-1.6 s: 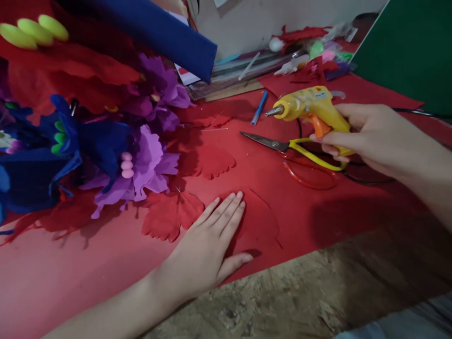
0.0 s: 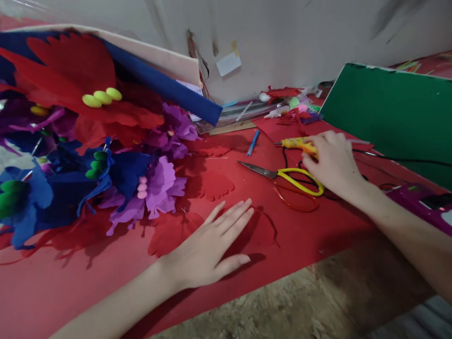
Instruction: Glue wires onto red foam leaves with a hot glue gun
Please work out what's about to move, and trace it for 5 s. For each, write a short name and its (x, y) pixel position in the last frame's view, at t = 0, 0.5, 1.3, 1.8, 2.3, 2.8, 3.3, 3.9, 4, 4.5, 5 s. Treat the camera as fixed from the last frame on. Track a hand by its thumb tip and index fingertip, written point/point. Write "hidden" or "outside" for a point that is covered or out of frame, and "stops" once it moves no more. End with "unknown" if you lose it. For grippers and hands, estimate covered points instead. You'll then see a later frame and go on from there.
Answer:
red foam leaf: (253, 234) (246, 224) (243, 230) (244, 232) (241, 230) (246, 239) (242, 239) (239, 230) (238, 230) (245, 242) (248, 242)
left hand: (250, 258)/(256, 211) (225, 213)/(237, 196) (230, 216)/(227, 212) (220, 202)/(220, 195) (222, 212)/(217, 206) (220, 204)/(226, 219) (235, 219)/(236, 221) (230, 210)/(230, 217) (230, 211)/(230, 218) (235, 216)/(234, 227) (239, 220)/(243, 225)
right hand: (301, 157)/(303, 148) (257, 215)/(252, 207) (256, 219)/(251, 209) (255, 217)/(256, 214) (256, 215)/(257, 212) (257, 221)/(250, 222) (265, 210)/(265, 203) (283, 188)/(286, 189) (282, 188)/(287, 191) (254, 221)/(255, 218) (255, 226)/(259, 226)

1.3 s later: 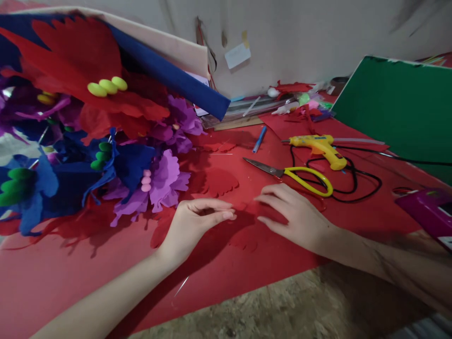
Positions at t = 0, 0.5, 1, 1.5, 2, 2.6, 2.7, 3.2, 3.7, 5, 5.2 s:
red foam leaf: (247, 228) (247, 230) (245, 228) (250, 237) (245, 237) (242, 227) (242, 228) (248, 240) (252, 240) (258, 250) (259, 248)
left hand: (234, 213)/(231, 209) (225, 199)/(225, 192) (226, 208)/(221, 202) (224, 200)/(230, 216) (239, 216)/(240, 219) (234, 207)/(234, 214) (234, 208)/(233, 215) (239, 213)/(238, 224) (243, 218)/(247, 223) (251, 234)/(253, 244) (250, 233)/(250, 243)
right hand: (260, 217)/(255, 207) (259, 215)/(260, 213) (261, 214)/(262, 210) (261, 220)/(254, 220) (271, 209)/(271, 202) (290, 187)/(294, 189) (289, 187)/(294, 190) (259, 220)/(260, 216) (259, 224)/(263, 224) stops

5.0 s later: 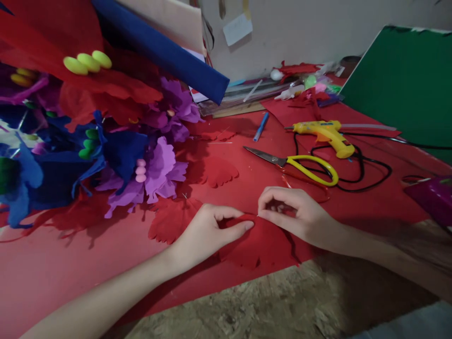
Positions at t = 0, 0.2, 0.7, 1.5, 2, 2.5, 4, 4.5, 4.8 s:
red foam leaf: (258, 241) (259, 239) (260, 230) (263, 229) (266, 225) (260, 248) (260, 211) (254, 211) (252, 217)
short thin wire: (220, 142) (220, 142) (220, 142) (220, 142) (220, 142) (220, 142) (220, 142) (221, 142) (224, 156)
left hand: (250, 225)/(253, 235) (249, 224)/(250, 234) (251, 226)/(243, 243) (252, 228)/(246, 247) (249, 223)/(242, 242) (253, 230)/(255, 242) (229, 203)/(205, 223) (238, 223)/(250, 212) (236, 225)/(243, 218)
right hand: (258, 213)/(262, 218) (257, 213)/(261, 215) (258, 216)/(260, 216) (259, 220)/(267, 222) (267, 205)/(273, 206) (254, 224)/(261, 227) (225, 142)/(227, 140) (228, 139)/(229, 140) (247, 158)/(245, 159)

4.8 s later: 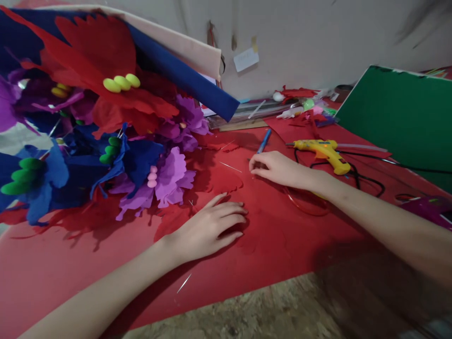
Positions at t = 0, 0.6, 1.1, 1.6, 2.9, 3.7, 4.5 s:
left hand: (241, 233)/(247, 227) (239, 231)/(250, 225) (236, 226)/(247, 212) (234, 226)/(247, 213) (233, 225)/(249, 219) (234, 221)/(248, 214) (236, 222)/(248, 214)
right hand: (251, 170)/(250, 171) (225, 169)/(229, 166) (260, 217)/(265, 223) (253, 222)/(255, 227) (248, 160)/(246, 164) (246, 103)/(247, 98) (250, 116)/(251, 111)

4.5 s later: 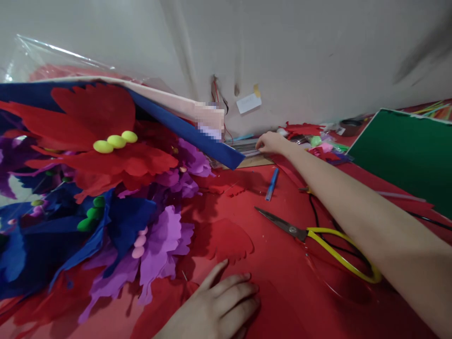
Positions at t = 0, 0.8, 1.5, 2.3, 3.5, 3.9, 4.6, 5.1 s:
long thin wire: hidden hidden hidden hidden (307, 14) outside (291, 318) (291, 316)
left hand: (249, 324)/(264, 306) (249, 319)/(263, 304) (249, 321)/(262, 306) (249, 324)/(260, 306) (234, 328)/(266, 313) (241, 332)/(264, 327) outside/(263, 325) outside/(263, 326)

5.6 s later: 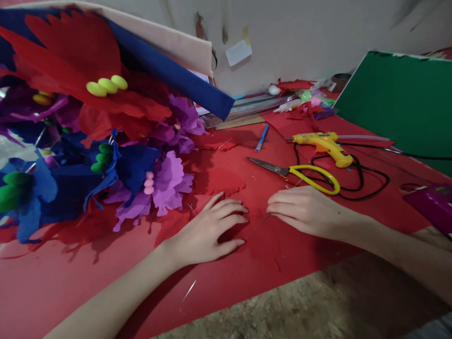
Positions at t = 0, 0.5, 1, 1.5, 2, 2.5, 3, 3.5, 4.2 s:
scissors with yellow and red handles: (289, 171) (289, 171) (289, 171) (289, 171) (289, 171) (289, 171) (289, 171) (289, 171) (308, 160)
long thin wire: (274, 207) (275, 206) (274, 207) (275, 197) (274, 197) (282, 177) (284, 146) (265, 120) (225, 77)
left hand: (242, 242)/(248, 226) (243, 242)/(249, 225) (243, 243)/(249, 227) (254, 219)/(261, 224) (257, 220)/(263, 225) (252, 198)/(252, 201) (255, 193)/(252, 198) (242, 182)/(240, 187) (220, 167)/(216, 180)
right hand: (276, 211)/(266, 215) (272, 209)/(269, 214) (272, 206)/(269, 213) (271, 214)/(265, 221) (269, 215)/(266, 222) (292, 197)/(281, 193) (294, 184)/(291, 163) (304, 184)/(288, 166) (306, 183)/(272, 168)

